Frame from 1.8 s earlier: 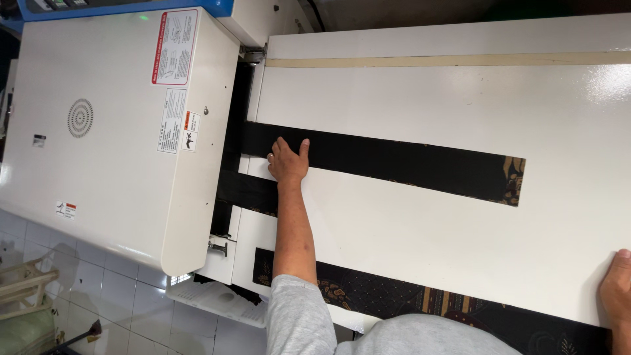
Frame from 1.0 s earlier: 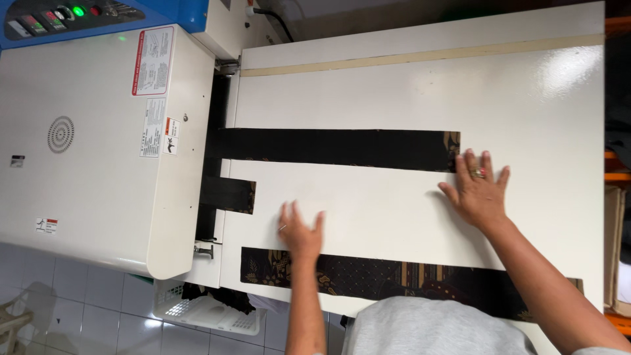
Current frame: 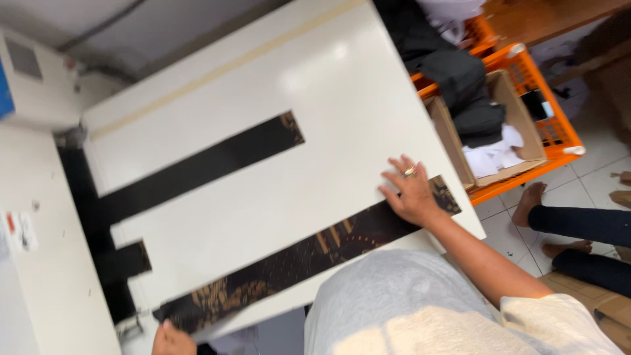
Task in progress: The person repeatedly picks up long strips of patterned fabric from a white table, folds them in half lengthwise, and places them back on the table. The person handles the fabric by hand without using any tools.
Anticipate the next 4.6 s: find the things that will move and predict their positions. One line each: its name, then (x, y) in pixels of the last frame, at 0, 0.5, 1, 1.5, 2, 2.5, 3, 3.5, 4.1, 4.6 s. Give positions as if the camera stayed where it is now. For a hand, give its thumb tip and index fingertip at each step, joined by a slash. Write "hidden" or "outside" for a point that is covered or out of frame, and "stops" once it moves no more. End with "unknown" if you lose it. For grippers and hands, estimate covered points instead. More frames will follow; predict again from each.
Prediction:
brown patterned fabric strip: (311, 256) (253, 309) (263, 280) (281, 205) (282, 213) stops
plain black fabric strip: hidden hidden hidden hidden (423, 67) (421, 64) (420, 62) (425, 68) (441, 67) (400, 130)
left hand: (168, 331)/(158, 341) outside outside (185, 276)/(153, 282) (196, 272)/(170, 275) (210, 267)/(183, 266) (206, 271)/(180, 272) (214, 261)/(188, 260) (215, 260)/(188, 258) (336, 220)/(310, 189)
right hand: (382, 190)/(384, 176) (342, 220)/(339, 200) (386, 210)/(390, 203) (431, 98)/(438, 96) (451, 86)/(457, 87) (440, 91)/(448, 85) (458, 79)/(468, 73) (457, 86)/(461, 77) (489, 54)/(492, 46) (353, 191)/(350, 180)

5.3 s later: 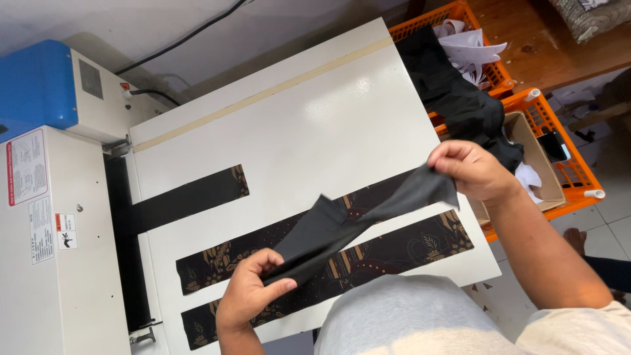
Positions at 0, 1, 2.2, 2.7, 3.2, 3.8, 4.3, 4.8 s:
brown patterned fabric strip: (291, 232) (291, 232) (291, 232) (291, 232) (291, 232) (295, 211) (259, 224) (255, 222)
plain black fabric strip: (347, 227) (321, 242) (321, 214) (329, 214) (332, 214) (303, 219) (271, 223) (262, 222)
left hand: (289, 280)/(281, 273) (197, 316)/(187, 307) (189, 259)/(177, 256) (194, 255)/(181, 259) (191, 264)/(176, 260) (256, 236)/(230, 235) (209, 233)/(185, 241) (208, 231)/(181, 238)
right hand: (438, 163)/(429, 159) (436, 166)/(437, 170) (433, 161)/(442, 164) (442, 165)/(455, 164) (437, 169)/(449, 166) (457, 168)/(465, 163) unknown

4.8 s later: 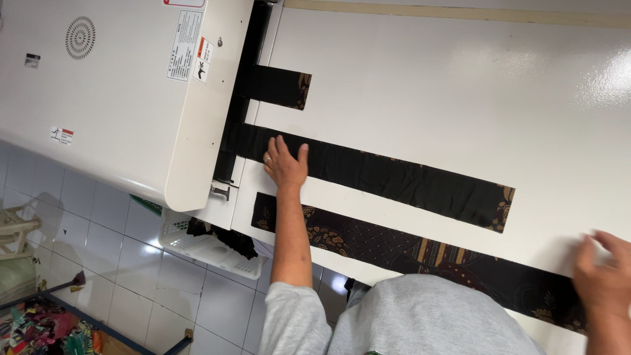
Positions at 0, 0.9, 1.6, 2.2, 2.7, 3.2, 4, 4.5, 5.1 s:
brown patterned fabric strip: (365, 172) (349, 166) stops
plain black fabric strip: (365, 172) (350, 166) stops
brown patterned fabric strip: (409, 254) (408, 253) (402, 253) (435, 184) (467, 136) stops
plain black fabric strip: hidden hidden hidden hidden outside outside (590, 329) (460, 262) (426, 161)
left hand: (307, 147)/(280, 137) (263, 207)/(249, 207) (269, 219)/(271, 212) (243, 123)/(240, 126) (287, 120)/(269, 108) (290, 142)/(274, 129) (487, 301)/(487, 270) (305, 225)/(309, 224) (276, 131)/(271, 125)
right hand: (559, 239)/(586, 226) (497, 244)/(514, 226) (413, 243)/(419, 209) (603, 233)/(616, 229) outside outside outside outside (616, 196)/(619, 182)

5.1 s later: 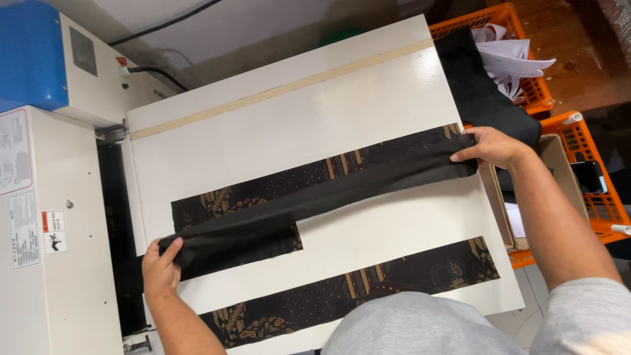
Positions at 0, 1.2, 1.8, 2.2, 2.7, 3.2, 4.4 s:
brown patterned fabric strip: (315, 176) (315, 176) (315, 176) (341, 163) (301, 171) (285, 175) (244, 183)
plain black fabric strip: (320, 200) (336, 171) (346, 169) (351, 169) (304, 173) (286, 178) (242, 184)
left hand: (178, 241)/(172, 238) (200, 192)/(192, 198) (189, 199)/(179, 198) (200, 187)/(185, 186) (229, 182)/(197, 188) (199, 186)/(171, 195) (400, 177)/(364, 151)
right hand: (456, 160)/(454, 148) (461, 128)/(469, 127) (467, 128)/(472, 127) (487, 128)/(496, 125) (473, 170)/(479, 175) (476, 169)/(480, 173) (466, 174)/(482, 168)

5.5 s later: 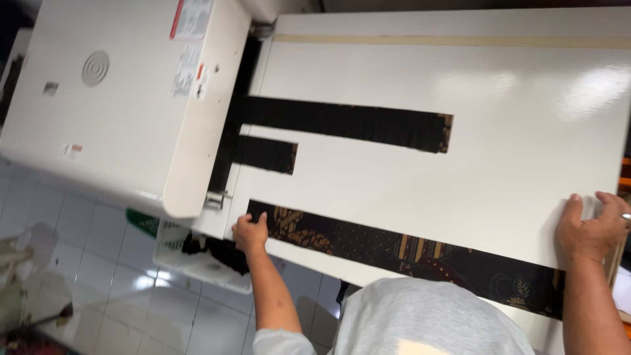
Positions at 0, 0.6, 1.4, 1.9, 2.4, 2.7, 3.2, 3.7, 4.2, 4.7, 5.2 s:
brown patterned fabric strip: (399, 253) (390, 243) (355, 216) (413, 190) (419, 190) stops
plain black fabric strip: hidden hidden hidden outside outside outside outside (517, 237) (448, 218) (407, 224) (418, 220)
left hand: (265, 216)/(249, 217) (248, 211)/(246, 216) (194, 161)/(202, 163) (265, 176)/(244, 170) (272, 172)/(249, 164) (288, 167)/(267, 154) (445, 181)/(437, 145) (410, 196)/(428, 195) (305, 218)/(307, 212) (302, 204)/(303, 196) (296, 199)/(299, 197)

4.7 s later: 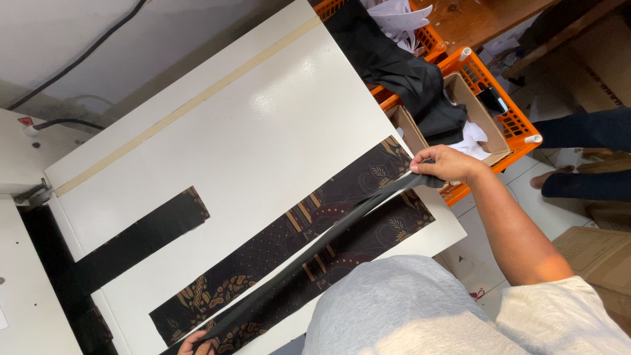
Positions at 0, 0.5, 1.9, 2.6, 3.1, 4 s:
plain black fabric strip: (306, 256) (312, 242) (301, 248) (291, 234) (298, 233) (297, 234)
left hand: (215, 320)/(210, 311) (209, 318)/(211, 310) (193, 337)/(174, 332) (183, 308)/(171, 305) (169, 314)/(160, 313) (171, 311)/(162, 316)
right hand: (414, 169)/(412, 172) (420, 171)/(419, 153) (425, 147)/(420, 149) (400, 143)/(404, 142) (400, 144)/(406, 140) (409, 154)/(420, 133)

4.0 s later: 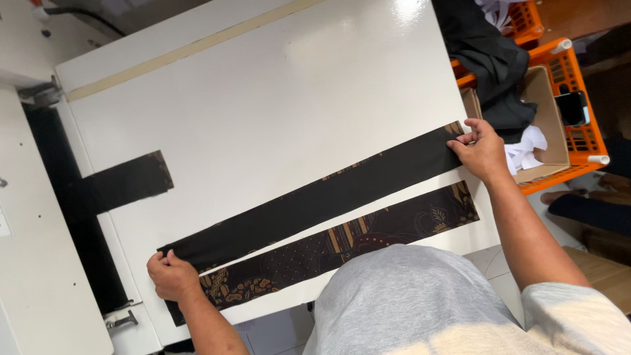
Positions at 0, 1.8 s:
brown patterned fabric strip: (315, 199) (234, 218)
plain black fabric strip: (315, 202) (244, 208)
left hand: (170, 253)/(160, 256) (172, 228)/(134, 240)
right hand: (450, 143)/(467, 123) (396, 170)/(400, 146)

